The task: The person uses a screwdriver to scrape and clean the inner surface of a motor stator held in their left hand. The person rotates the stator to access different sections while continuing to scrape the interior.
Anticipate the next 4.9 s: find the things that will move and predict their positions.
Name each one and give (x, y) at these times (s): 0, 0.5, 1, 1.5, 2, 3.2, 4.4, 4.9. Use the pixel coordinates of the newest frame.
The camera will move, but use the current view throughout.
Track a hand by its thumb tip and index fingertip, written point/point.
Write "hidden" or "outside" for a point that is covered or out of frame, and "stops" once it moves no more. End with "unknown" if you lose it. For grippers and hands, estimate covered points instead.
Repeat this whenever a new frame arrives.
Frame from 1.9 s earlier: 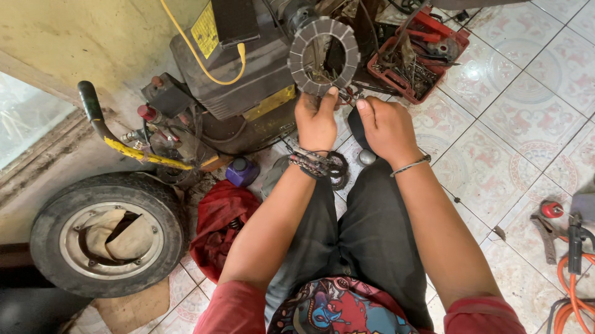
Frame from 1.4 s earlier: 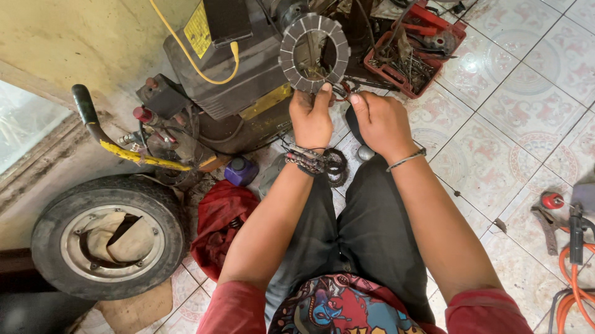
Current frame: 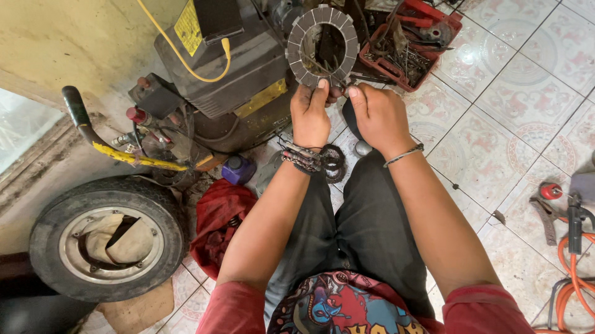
gray segmented ring (stator / clutch plate): (322, 47) (315, 45) (321, 47) (316, 47) (306, 44) (309, 45) (290, 46) (309, 46)
left hand: (322, 82)/(331, 89) (316, 81)/(328, 91) (320, 81)/(331, 91) (317, 80)/(327, 88) (309, 79)/(320, 82) (313, 79)/(322, 86) (297, 79)/(308, 87) (308, 83)/(319, 85)

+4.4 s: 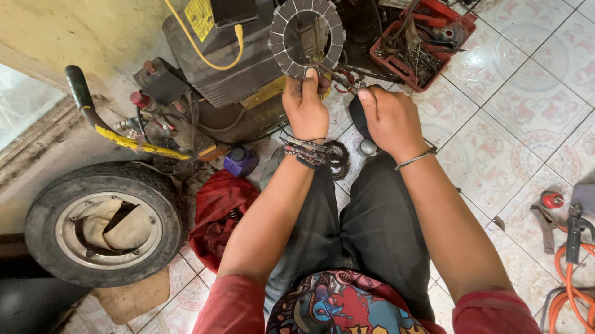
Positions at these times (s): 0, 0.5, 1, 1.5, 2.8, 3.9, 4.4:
gray segmented ring (stator / clutch plate): (307, 37) (327, 38) (312, 36) (329, 39) (282, 32) (329, 36) (319, 36)
left hand: (312, 72)/(322, 81) (323, 76)/(334, 80) (315, 72)/(324, 80) (324, 75)/(336, 83) (287, 69)/(299, 68) (326, 74)/(333, 85) (318, 72)/(327, 84)
right hand: (364, 92)/(370, 109) (366, 85)/(367, 104) (365, 92)/(370, 107) (363, 86)/(367, 102) (380, 94)/(386, 110) (373, 86)/(377, 107) (367, 91)/(372, 108)

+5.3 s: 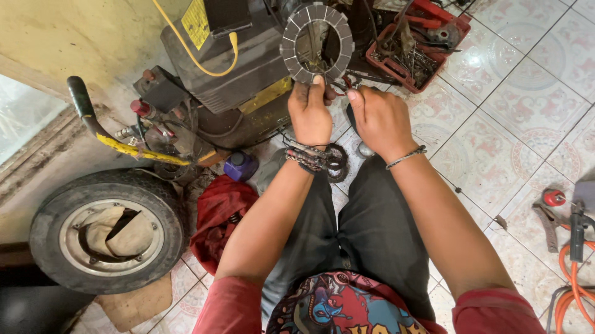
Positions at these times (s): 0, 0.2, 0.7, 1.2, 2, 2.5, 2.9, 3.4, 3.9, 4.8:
gray segmented ring (stator / clutch plate): (317, 44) (309, 44) (306, 44) (318, 45) (281, 42) (312, 39) (324, 42) (311, 43) (302, 46) (309, 44)
thin dark screwdriver: (337, 86) (337, 87) (339, 86) (338, 83) (339, 86) (360, 72) (346, 77) (343, 84) (339, 88) (336, 84)
left hand: (316, 79)/(327, 89) (310, 80)/(321, 91) (308, 79)/(320, 89) (318, 78)/(327, 92) (286, 73)/(297, 69) (307, 78)/(317, 72) (314, 79)/(322, 71) (312, 77)/(318, 78) (303, 77)/(313, 80) (310, 80)/(317, 84)
right hand: (354, 93)/(363, 109) (355, 95)/(363, 110) (357, 95)/(361, 110) (355, 93)/(361, 109) (359, 99)/(367, 115) (377, 90)/(370, 103) (364, 89)/(368, 106) (362, 92)/(367, 109) (357, 97)/(361, 112) (355, 95)/(361, 112)

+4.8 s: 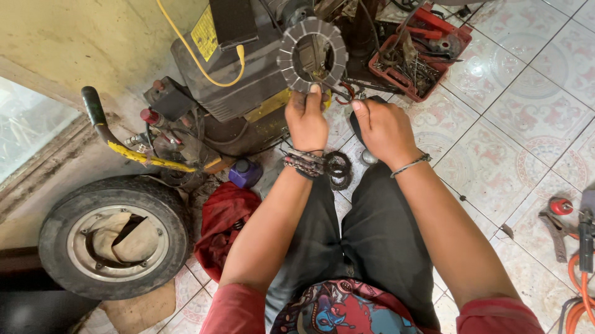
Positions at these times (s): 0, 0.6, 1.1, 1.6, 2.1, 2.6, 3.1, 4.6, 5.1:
gray segmented ring (stator / clutch plate): (312, 56) (319, 55) (301, 49) (326, 52) (319, 53) (322, 55) (301, 53) (294, 53) (289, 53)
thin dark screwdriver: (339, 94) (338, 92) (361, 85) (368, 85) (346, 96) (344, 95) (345, 98) stops
left hand: (313, 90)/(321, 94) (318, 91)/(324, 96) (300, 87)/(308, 80) (321, 89)/(327, 85) (317, 89)/(326, 91) (322, 88)/(327, 91) (307, 84)/(314, 86) (299, 85)/(309, 86) (295, 84)/(305, 87)
right hand: (357, 104)/(363, 120) (356, 102)/(362, 118) (384, 99)/(384, 115) (377, 95)/(379, 113) (363, 104)/(369, 120) (362, 102)/(366, 118) (365, 106)/(370, 120) (369, 106)/(375, 124) (367, 108)/(374, 126)

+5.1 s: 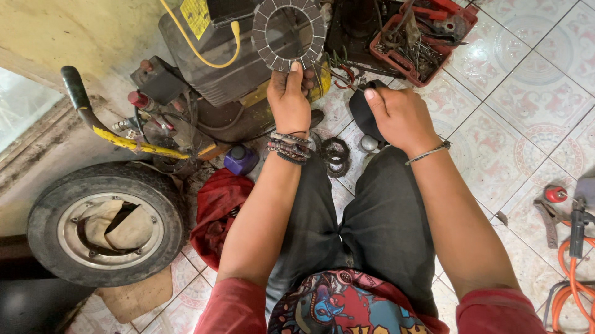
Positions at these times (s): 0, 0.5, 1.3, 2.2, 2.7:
gray segmented ring (stator / clutch plate): (288, 32) (300, 34) (278, 33) (321, 33) (334, 41)
thin dark screwdriver: (351, 84) (349, 84) (352, 84) (371, 70) (374, 68)
left hand: (294, 66)/(305, 69) (303, 69)/(313, 74) (288, 66)/(291, 58) (318, 70)/(326, 66) (325, 74)/(331, 80)
right hand: (371, 93)/(377, 112) (368, 91)/(374, 109) (371, 92)/(391, 116) (388, 77)/(383, 101) (387, 75)/(375, 96)

